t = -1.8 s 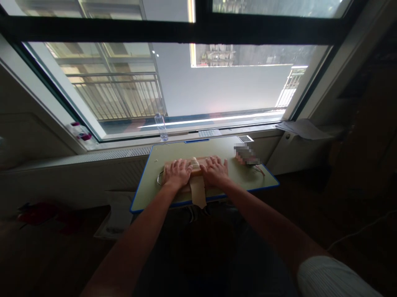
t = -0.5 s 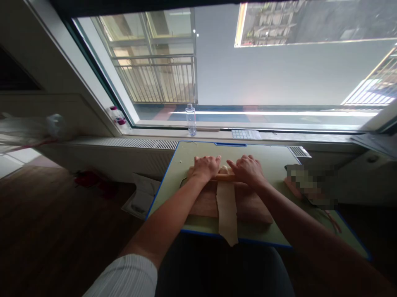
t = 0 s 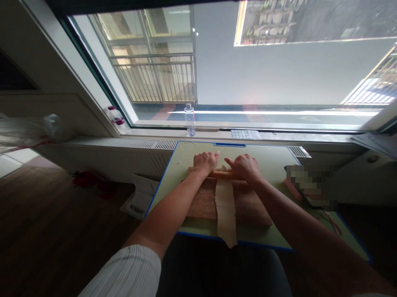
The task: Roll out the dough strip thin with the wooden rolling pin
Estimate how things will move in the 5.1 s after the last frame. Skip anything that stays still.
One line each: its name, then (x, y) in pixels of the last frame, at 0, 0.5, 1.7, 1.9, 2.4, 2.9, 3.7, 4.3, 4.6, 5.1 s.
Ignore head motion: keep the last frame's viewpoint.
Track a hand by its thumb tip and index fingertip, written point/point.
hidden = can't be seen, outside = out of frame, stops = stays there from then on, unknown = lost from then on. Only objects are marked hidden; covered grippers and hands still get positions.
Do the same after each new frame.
wooden rolling pin: (222, 175) (224, 181) (221, 178) (221, 180) (221, 182) (222, 181) (223, 188) (222, 178) (223, 182) (223, 189)
left hand: (219, 152)/(212, 160) (217, 164)/(214, 169) (216, 167)/(213, 169) (216, 168)/(212, 170) (216, 169)/(212, 171) (216, 171)/(214, 167) (216, 180)/(215, 170) (220, 166)/(216, 161) (219, 171)/(216, 165) (217, 183)/(216, 172)
right hand: (226, 159)/(234, 167) (230, 167)/(237, 173) (228, 165)/(235, 169) (228, 167)/(235, 170) (230, 168)/(235, 171) (232, 172)/(234, 170) (233, 180)/(238, 171) (230, 166)/(235, 161) (231, 172)/(237, 165) (233, 182)/(238, 172)

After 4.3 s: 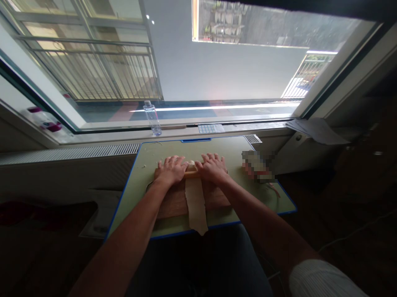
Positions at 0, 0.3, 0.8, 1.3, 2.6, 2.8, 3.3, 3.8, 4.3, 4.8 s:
wooden rolling pin: (191, 174) (192, 178) (193, 184) (191, 175) (194, 179) (194, 182) (194, 182) (192, 174) (193, 175) (194, 181)
left hand: (187, 162)/(184, 158) (187, 168)/(184, 162) (186, 180)/(185, 169) (184, 161)/(181, 155) (185, 166)/(183, 159) (184, 171)/(183, 163) (184, 173)/(183, 166) (181, 158)/(181, 158) (183, 159)/(183, 157) (184, 169)/(183, 161)
right hand: (197, 161)/(202, 155) (198, 166)/(204, 159) (200, 176)/(204, 166) (199, 163)/(203, 158) (204, 167)/(207, 158) (205, 171)/(208, 161) (205, 172)/(207, 163) (200, 159)/(204, 152) (201, 160)/(204, 153) (205, 169)/(208, 159)

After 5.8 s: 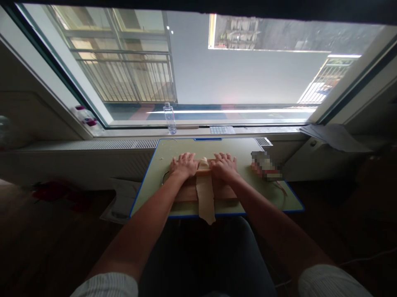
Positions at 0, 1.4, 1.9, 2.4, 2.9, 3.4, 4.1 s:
wooden rolling pin: (204, 172) (204, 178) (204, 175) (202, 169) (203, 170) (203, 172) (205, 182)
left hand: (196, 161)/(194, 154) (194, 170)/(194, 162) (195, 165)/(194, 159) (194, 154)/(194, 150) (194, 155)/(195, 152) (194, 160)/(194, 155) (194, 175)/(193, 166)
right hand: (213, 161)/(215, 154) (217, 170)/(218, 161) (216, 166)/(216, 161) (213, 158)/(215, 151) (213, 158)/(215, 152) (214, 162)/(215, 156) (216, 177)/(219, 168)

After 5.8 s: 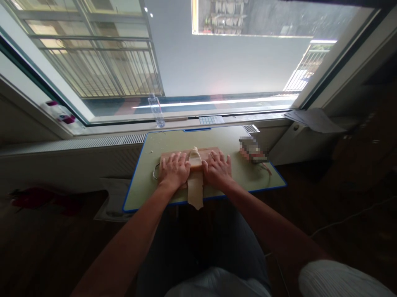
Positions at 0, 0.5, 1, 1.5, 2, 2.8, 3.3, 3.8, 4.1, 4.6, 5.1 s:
wooden rolling pin: (196, 168) (195, 167) (196, 159) (195, 161) (195, 167) (193, 170) (193, 169) (195, 174) (196, 179) (194, 169) (194, 163)
left hand: (187, 162)/(186, 154) (186, 159)/(185, 151) (190, 146)/(190, 138) (191, 149)/(188, 142) (186, 158)/(187, 151) (184, 160)/(184, 152) (186, 158)/(183, 150) (186, 165)/(184, 157) (186, 173)/(185, 163) (188, 159)/(186, 153) (186, 144)/(185, 144)
right hand: (204, 161)/(209, 154) (205, 162)/(206, 156) (207, 150)/(207, 148) (204, 153)/(208, 145) (201, 161)/(206, 152) (201, 158)/(201, 152) (199, 157)/(205, 149) (201, 166)/(206, 160) (204, 176)/(208, 165) (202, 160)/(206, 153) (201, 149)/(204, 145)

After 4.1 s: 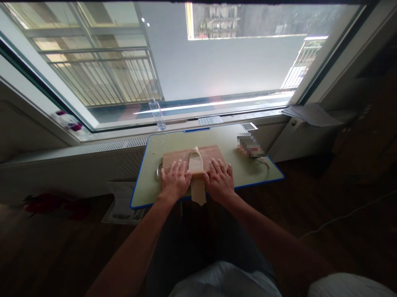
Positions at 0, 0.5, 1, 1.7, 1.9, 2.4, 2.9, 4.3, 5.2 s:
wooden rolling pin: (197, 176) (196, 167) (195, 162) (195, 162) (196, 166) (199, 176) (196, 172) (197, 168) (210, 154)
left hand: (188, 170)/(187, 161) (189, 158)/(187, 152) (187, 144)/(186, 144) (186, 149)/(187, 148) (186, 153)/(187, 151) (189, 176)/(187, 166) (188, 165)/(186, 156) (190, 163)/(189, 158) (194, 180)/(204, 175)
right hand: (205, 172)/(209, 162) (202, 157)/(207, 151) (201, 147)/(204, 144) (204, 151)/(205, 145) (205, 155)/(206, 148) (207, 179)/(209, 165) (201, 167)/(207, 157) (200, 172)/(200, 165) (219, 163)/(220, 164)

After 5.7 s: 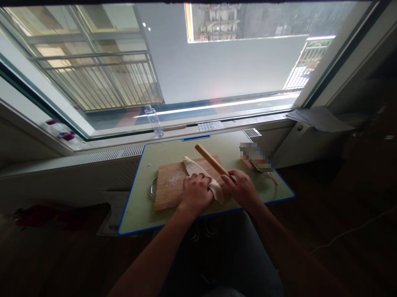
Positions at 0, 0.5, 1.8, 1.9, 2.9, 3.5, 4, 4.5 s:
wooden rolling pin: (215, 164) (217, 165) (198, 176) (199, 175) (199, 178) (201, 171) (203, 166) (201, 172)
pale dough strip: (202, 177) (206, 179) (198, 187) (198, 187) (198, 186) (198, 183) (200, 184) (200, 188)
left hand: (208, 188)/(211, 183) (187, 170)/(189, 164) (189, 164)/(191, 159) (190, 163)/(191, 159) (189, 169)/(190, 162) (191, 160)/(192, 155) (196, 150)/(194, 148) (192, 155)/(188, 161)
right hand: (223, 176)/(225, 176) (225, 176)/(226, 177) (207, 168)/(211, 160) (208, 165)/(212, 157) (211, 173)/(215, 162) (211, 162)/(216, 154) (211, 149)/(218, 144) (211, 154)/(216, 148)

